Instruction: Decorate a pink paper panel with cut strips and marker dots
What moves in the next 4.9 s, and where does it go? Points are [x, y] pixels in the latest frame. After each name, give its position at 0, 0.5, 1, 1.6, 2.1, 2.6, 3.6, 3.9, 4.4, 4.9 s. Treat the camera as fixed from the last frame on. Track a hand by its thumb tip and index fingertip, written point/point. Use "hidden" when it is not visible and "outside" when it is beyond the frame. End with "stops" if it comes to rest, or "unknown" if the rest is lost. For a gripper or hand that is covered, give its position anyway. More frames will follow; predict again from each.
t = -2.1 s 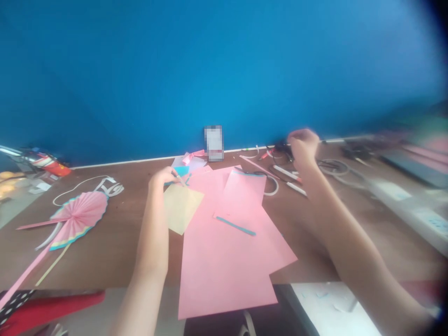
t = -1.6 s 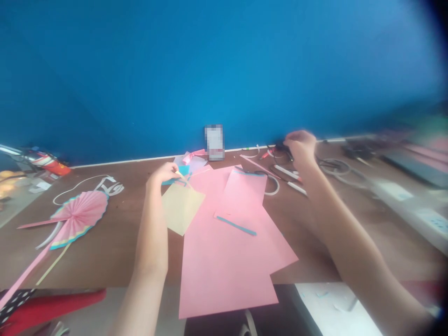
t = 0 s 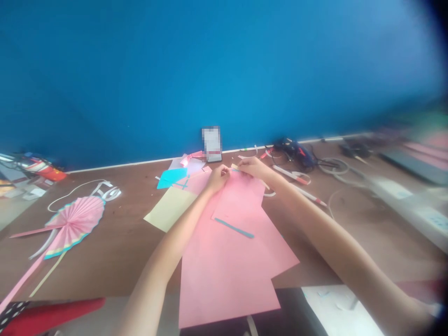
yellow paper strip: [234, 167] [233, 165] [231, 166] [233, 164] [239, 159] [247, 148] [250, 163] [243, 168] [242, 161] [240, 162]
pink paper panel with blue edges: [239, 202] [238, 199] [238, 196] [245, 196] [246, 195] [248, 192] [247, 192] [247, 191] stops
left hand: [231, 172]/[230, 173] [231, 169]/[232, 170] [227, 167]/[228, 170] [229, 168]/[231, 171] [229, 167]/[228, 173] [230, 169]/[229, 173] [226, 173]/[229, 166] [226, 172]/[228, 165] [223, 169]/[225, 166] [221, 169]/[225, 163]
right hand: [238, 169]/[238, 171] [235, 166]/[242, 170] [234, 167]/[237, 171] [234, 166]/[238, 171] [234, 160]/[237, 168] [243, 145]/[243, 157] [240, 154]/[242, 161] [240, 155]/[244, 162] [243, 157]/[246, 159] [245, 161]/[248, 160]

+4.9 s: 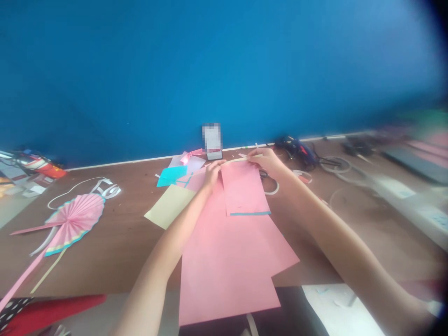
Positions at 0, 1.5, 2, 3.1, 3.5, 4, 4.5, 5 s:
yellow paper strip: [241, 160] [241, 161] [240, 161] [237, 161] [237, 160] [235, 160] [238, 163] [239, 171]
pink paper panel with blue edges: [244, 188] [245, 189] [245, 188] [242, 187] [241, 186] [242, 187] [251, 193] [258, 194]
left hand: [222, 167]/[225, 161] [224, 165]/[225, 162] [222, 165]/[222, 162] [220, 164]/[221, 162] [220, 164]/[221, 162] [218, 165]/[222, 162] [231, 168]/[234, 165] [238, 178]/[237, 180]

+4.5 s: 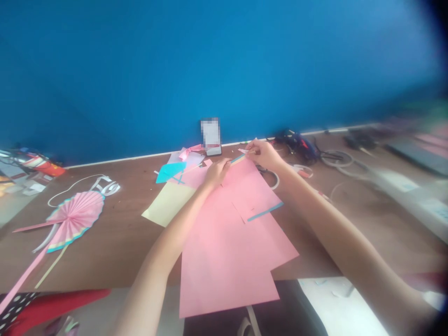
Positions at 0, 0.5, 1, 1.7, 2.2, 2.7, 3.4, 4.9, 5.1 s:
yellow paper strip: [237, 159] [238, 167] [229, 181] [223, 180] [222, 175] [220, 172] stops
pink paper panel with blue edges: [251, 189] [258, 190] [255, 195] [251, 192] [249, 189] [247, 187] [246, 184] stops
dark-handled scissors: [261, 169] [261, 169] [261, 169] [261, 169] [253, 165] [259, 154] [255, 160] [248, 161] [248, 160]
left hand: [231, 164]/[233, 161] [238, 174]/[236, 176] [236, 171]/[236, 174] [230, 165]/[225, 173] [229, 161]/[227, 169] [227, 160]/[227, 165] [224, 160]/[225, 164] stops
right hand: [246, 156]/[248, 152] [246, 158]/[243, 152] [240, 164]/[236, 157] [259, 169]/[255, 166] [259, 166]/[251, 161] [261, 161]/[253, 156] [258, 166]/[250, 162] [250, 167]/[244, 163] [250, 167]/[244, 163]

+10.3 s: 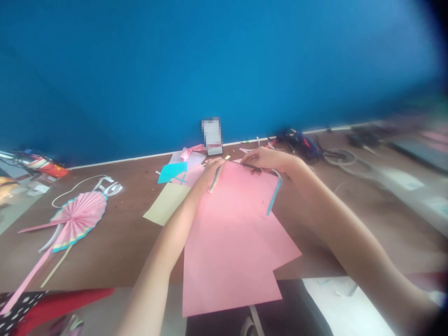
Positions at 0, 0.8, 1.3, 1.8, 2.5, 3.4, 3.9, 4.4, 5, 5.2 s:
pink paper panel with blue edges: [245, 188] [245, 187] [245, 188] [245, 188] [245, 187] [246, 192] [243, 202] [245, 194] [246, 191] [246, 191]
dark-handled scissors: [246, 165] [247, 166] [247, 166] [248, 166] [247, 165] [244, 156] [238, 153] [247, 154] [243, 163] [243, 162]
right hand: [245, 168]/[242, 167] [245, 167]/[240, 166] [242, 167]/[240, 167] [242, 166]/[239, 164] [240, 167]/[239, 167] [239, 161]/[238, 155] [238, 161]/[239, 151] [243, 159]/[242, 152] [247, 170]/[238, 165] [247, 169]/[238, 164]

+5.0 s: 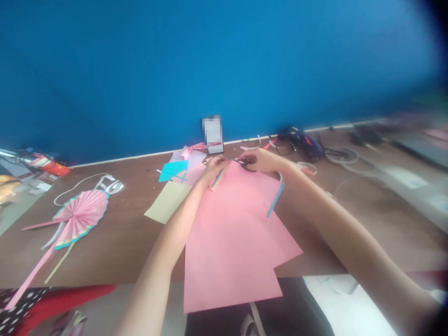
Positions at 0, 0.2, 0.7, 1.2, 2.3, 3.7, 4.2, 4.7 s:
dark-handled scissors: [244, 161] [244, 160] [244, 160] [244, 160] [249, 159] [251, 159] [251, 159] [254, 153]
right hand: [248, 168]/[239, 163] [248, 167]/[239, 162] [248, 168]/[239, 163] [248, 167]/[239, 163] [254, 166]/[243, 162] [254, 167]/[244, 162] [253, 165]/[244, 160] [253, 159]/[251, 155]

